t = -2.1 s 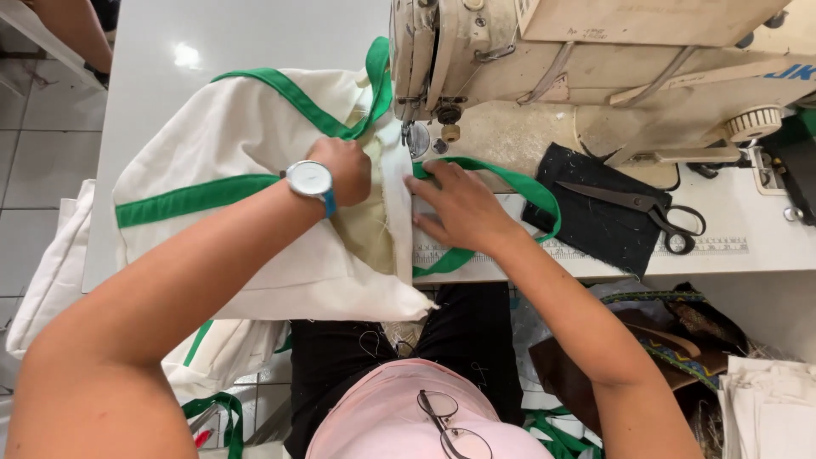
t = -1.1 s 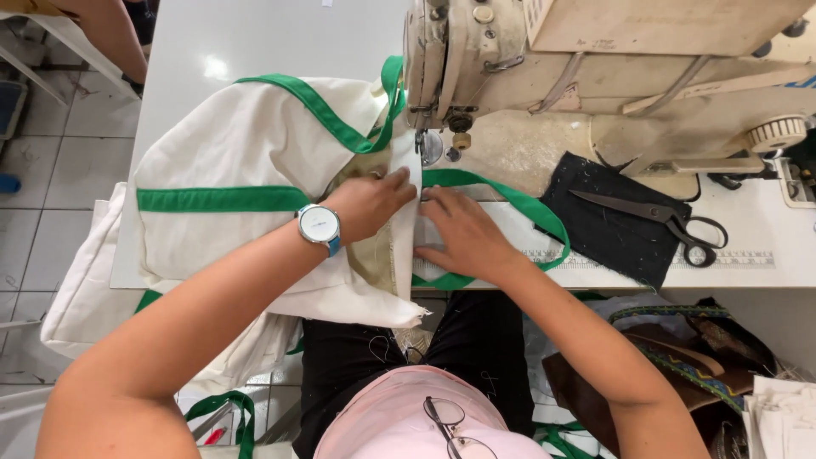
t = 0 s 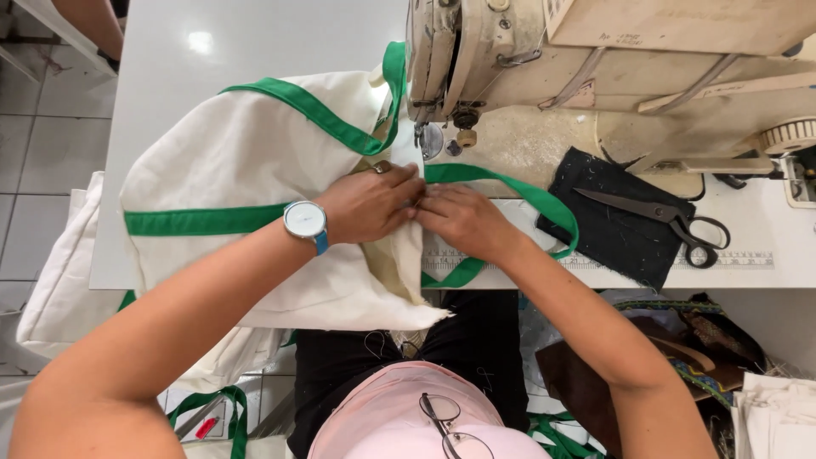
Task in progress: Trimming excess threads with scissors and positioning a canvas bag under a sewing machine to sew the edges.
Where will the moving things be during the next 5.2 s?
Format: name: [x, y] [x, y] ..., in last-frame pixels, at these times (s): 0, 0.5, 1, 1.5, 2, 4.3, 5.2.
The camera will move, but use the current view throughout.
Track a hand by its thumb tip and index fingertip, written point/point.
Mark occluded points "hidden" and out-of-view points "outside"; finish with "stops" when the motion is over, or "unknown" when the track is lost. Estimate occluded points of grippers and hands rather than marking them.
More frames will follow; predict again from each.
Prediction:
white canvas tote bag with green straps: [274, 194] [266, 177] [275, 150] [282, 150] [257, 155] [310, 238] [284, 197]
left hand: [413, 212]/[420, 185] [394, 188]/[407, 179] [401, 153]/[406, 147] [340, 25]/[342, 41] outside/[299, 63] outside [345, 242]/[339, 241]
right hand: [418, 213]/[416, 215] [408, 195]/[405, 196] [417, 162]/[410, 163] [433, 184]/[414, 166] [433, 215]/[425, 197] [424, 269]/[414, 240] [432, 246]/[430, 207]

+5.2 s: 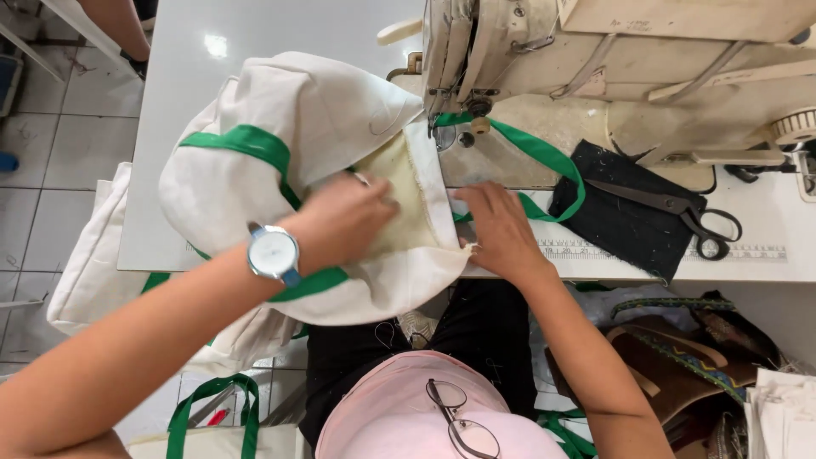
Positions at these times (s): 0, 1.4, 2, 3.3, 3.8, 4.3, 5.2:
white canvas tote bag with green straps: [312, 185] [309, 185] [308, 176] [277, 107] [312, 172] [311, 130] [304, 133]
left hand: [370, 229]/[364, 229] [368, 215]/[368, 201] [415, 216]/[433, 195] [312, 189]/[251, 193] [398, 365]/[394, 336] [394, 222]/[363, 192] [424, 189]/[422, 163]
right hand: [453, 236]/[452, 197] [433, 222]/[439, 224] [434, 223]/[438, 224] [436, 179]/[433, 173] [432, 208]/[421, 208] [412, 221]/[413, 216] [432, 200]/[427, 200]

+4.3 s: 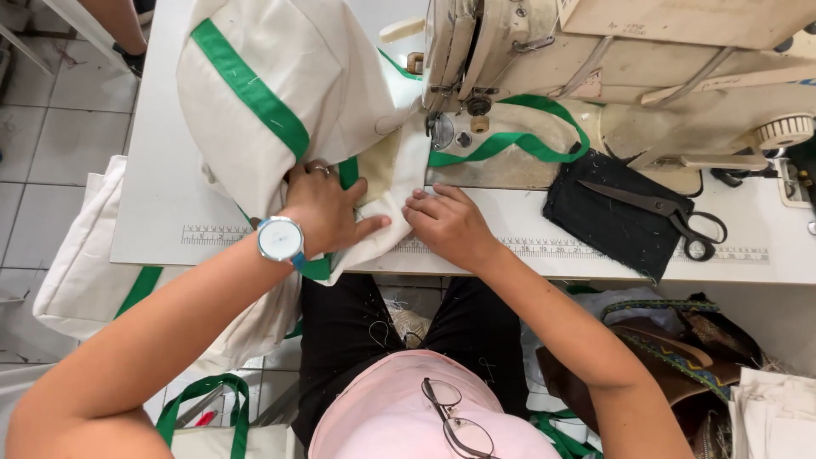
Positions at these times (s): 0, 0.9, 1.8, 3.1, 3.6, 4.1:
white canvas tote bag with green straps: [306, 128] [299, 130] [308, 77] [274, 165] [277, 141] [271, 159]
left hand: [387, 220]/[357, 190] [417, 189]/[416, 163] [306, 38]/[274, 51] [391, 204]/[395, 196] [409, 190]/[384, 159] [415, 212]/[427, 190]
right hand: [405, 220]/[406, 214] [425, 198]/[420, 198] [427, 155]/[433, 156] [409, 240]/[415, 243] [412, 239]/[412, 240] [421, 238]/[411, 238]

